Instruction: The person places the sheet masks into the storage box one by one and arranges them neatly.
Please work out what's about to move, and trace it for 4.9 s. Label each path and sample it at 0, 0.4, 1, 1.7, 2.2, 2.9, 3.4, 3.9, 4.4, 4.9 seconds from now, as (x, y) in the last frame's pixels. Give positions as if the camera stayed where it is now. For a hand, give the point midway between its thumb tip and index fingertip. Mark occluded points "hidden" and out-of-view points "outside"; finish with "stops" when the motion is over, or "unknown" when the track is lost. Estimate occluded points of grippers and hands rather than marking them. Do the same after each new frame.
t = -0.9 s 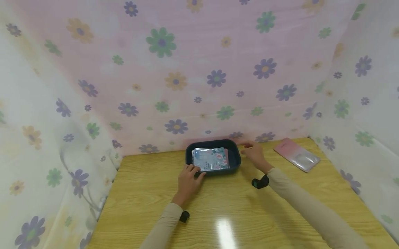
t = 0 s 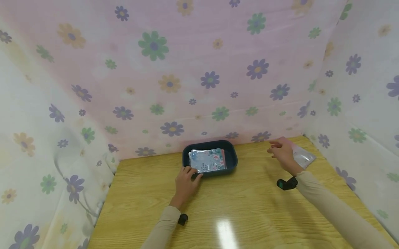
pink and silver sheet mask packet: (295, 153) (295, 153) (291, 153) (292, 153) (292, 153) (284, 161) (281, 161) (276, 156) (267, 153) (256, 153)
right hand: (273, 145) (286, 147) (301, 152) (309, 160) (306, 166) (304, 170) (302, 167) (298, 162) (289, 158) (278, 157)

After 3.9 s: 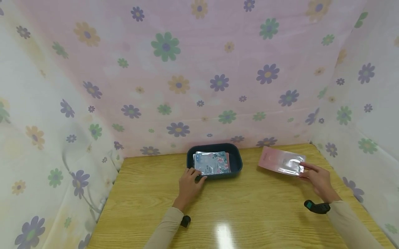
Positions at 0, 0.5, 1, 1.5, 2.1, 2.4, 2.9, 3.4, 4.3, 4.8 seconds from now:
pink and silver sheet mask packet: (282, 162) (274, 158) (262, 158) (246, 156) (235, 156) (229, 157) (222, 157) (217, 156) (211, 161) (211, 162)
right hand: (304, 169) (296, 165) (284, 163) (269, 159) (258, 158) (251, 158) (243, 157) (238, 156) (230, 160) (231, 162)

